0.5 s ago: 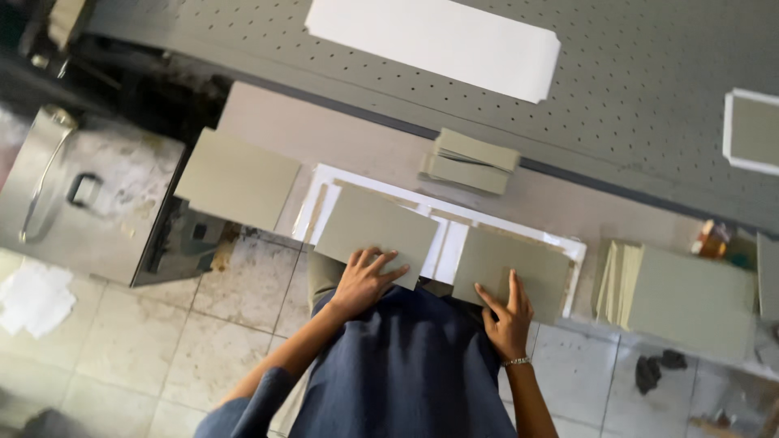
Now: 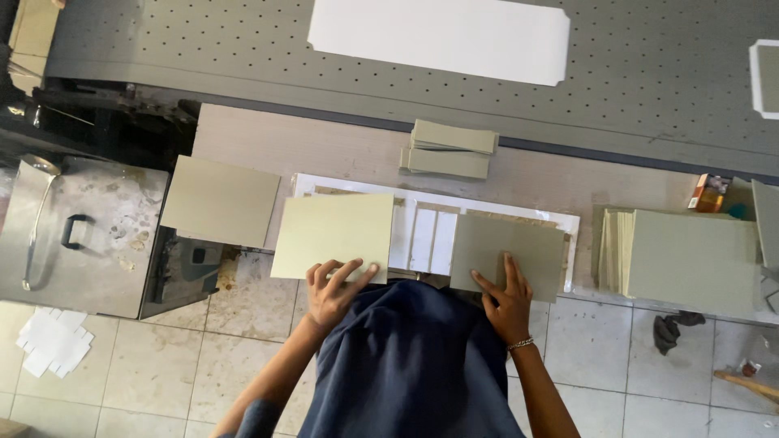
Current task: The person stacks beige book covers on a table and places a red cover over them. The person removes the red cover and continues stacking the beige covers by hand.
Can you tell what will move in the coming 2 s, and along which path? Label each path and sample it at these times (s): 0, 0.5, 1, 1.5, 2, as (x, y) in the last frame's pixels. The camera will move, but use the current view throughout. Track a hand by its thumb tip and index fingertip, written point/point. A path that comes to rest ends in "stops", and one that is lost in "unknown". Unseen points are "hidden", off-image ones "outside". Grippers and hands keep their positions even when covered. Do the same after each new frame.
beige cover board: (333, 237) (358, 238) stops
left hand: (363, 280)/(377, 271) (387, 277)/(395, 271) (418, 216)/(424, 188) (418, 169)/(432, 149) (413, 256)/(409, 219)
right hand: (486, 293)/(473, 275) (489, 291)/(473, 273) (479, 214)/(483, 207) (469, 148)/(470, 127) (475, 239)/(488, 219)

